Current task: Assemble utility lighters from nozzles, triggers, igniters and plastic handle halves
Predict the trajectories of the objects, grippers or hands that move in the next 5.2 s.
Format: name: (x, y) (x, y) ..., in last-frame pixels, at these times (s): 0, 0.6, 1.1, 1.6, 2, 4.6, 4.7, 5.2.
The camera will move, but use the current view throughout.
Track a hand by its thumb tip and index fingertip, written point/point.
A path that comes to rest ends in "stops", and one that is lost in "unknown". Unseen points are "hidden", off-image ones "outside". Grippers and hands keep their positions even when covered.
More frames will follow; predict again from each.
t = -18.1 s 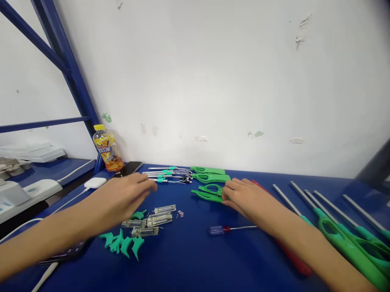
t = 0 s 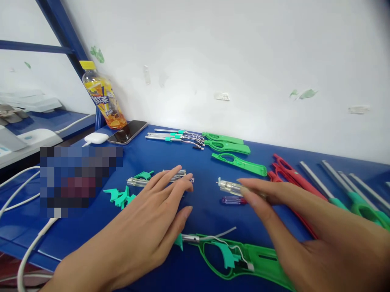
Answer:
clear plastic gas tank: (235, 188) (235, 188) (234, 189) (233, 191) (223, 199) (282, 198) (303, 220) (260, 245)
metal nozzle tube with teal collar: (182, 239) (182, 239) (182, 239) (182, 239) (182, 239) (157, 232) (153, 232) (151, 234)
green plastic handle half: (245, 260) (245, 260) (245, 260) (245, 260) (245, 260) (244, 261) (240, 264) (238, 265)
small pale pink valve lever: hidden (202, 204) (200, 208) (195, 210) (194, 198) (262, 196) (297, 220) (250, 255)
left hand: (187, 207)/(199, 183) (191, 232)/(207, 214) (191, 227)/(205, 211) (183, 206)/(194, 215) (180, 195)/(180, 204) (184, 229)/(197, 249) (180, 231)/(194, 253) (191, 231)/(206, 247)
right hand: (253, 186)/(241, 184) (251, 188)/(239, 183) (250, 190)/(238, 185) (247, 193)/(235, 187) (229, 195)/(221, 190) (270, 198)/(274, 204) (255, 205)/(283, 227) (233, 228)/(262, 251)

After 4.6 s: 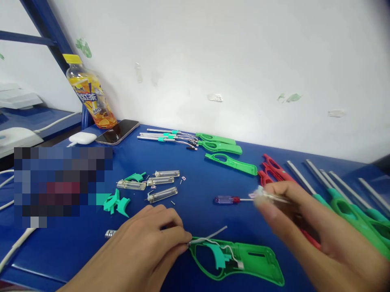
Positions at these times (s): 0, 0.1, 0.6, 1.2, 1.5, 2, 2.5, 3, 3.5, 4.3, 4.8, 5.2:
clear plastic gas tank: (271, 197) (290, 218) (251, 243) (241, 270) stops
metal nozzle tube with teal collar: (149, 237) (144, 237) (141, 240) (141, 239) (140, 240) (137, 242) (137, 242) (137, 242) (138, 242) (140, 240) (139, 242) (149, 247)
green plastic handle half: (236, 260) (232, 263) (231, 265) (229, 263) (230, 265) stops
small pale pink valve lever: (253, 195) (285, 218) (242, 253) (232, 291) stops
left hand: (177, 232)/(190, 251) (173, 234)/(187, 256) (184, 233)/(199, 249) (175, 240)/(186, 253) (176, 239)/(184, 254) (157, 270)/(183, 255) unknown
right hand: (260, 197)/(264, 203) (247, 205)/(272, 225) (226, 228)/(253, 249) (235, 242)/(216, 257) (244, 245)/(222, 263) (245, 246)/(222, 262) (242, 249)/(219, 263) (236, 253)/(218, 263) (238, 254)/(217, 263) (234, 253)/(214, 261) (234, 251)/(214, 263) (231, 251)/(219, 267)

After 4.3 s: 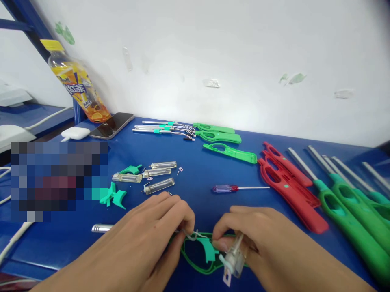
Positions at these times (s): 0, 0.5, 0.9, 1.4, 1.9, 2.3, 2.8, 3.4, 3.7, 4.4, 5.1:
clear plastic gas tank: (236, 255) (235, 256) (236, 255) (237, 256) (237, 255) (239, 254) (238, 256) (235, 261) (232, 257) (247, 227) (241, 230)
metal nozzle tube with teal collar: (137, 231) (136, 233) (148, 237) (146, 237) (146, 237) (146, 236) (147, 238) (146, 237) (134, 238) (130, 238) (130, 238)
small pale pink valve lever: (227, 277) (227, 277) (227, 277) (228, 277) (229, 277) (230, 276) (229, 276) (217, 274) (216, 269) (229, 230) (220, 232)
left hand: (171, 231)/(191, 228) (168, 229)/(179, 233) (146, 240)/(181, 238) (145, 248)/(175, 241) (145, 240)/(173, 241) (151, 235)/(178, 246) (148, 237)/(177, 248) (144, 245)/(182, 231) (188, 238)/(201, 237) (198, 232)/(214, 240) (205, 228)/(222, 233)
right hand: (232, 240)/(211, 249) (232, 238)/(211, 250) (228, 238)/(216, 254) (230, 239)/(217, 254) (232, 240)/(226, 256) (232, 238)/(226, 257) (231, 237)/(225, 256) (231, 238)/(215, 250) (235, 235)/(216, 244) (237, 236)/(231, 224) (228, 232)/(229, 246)

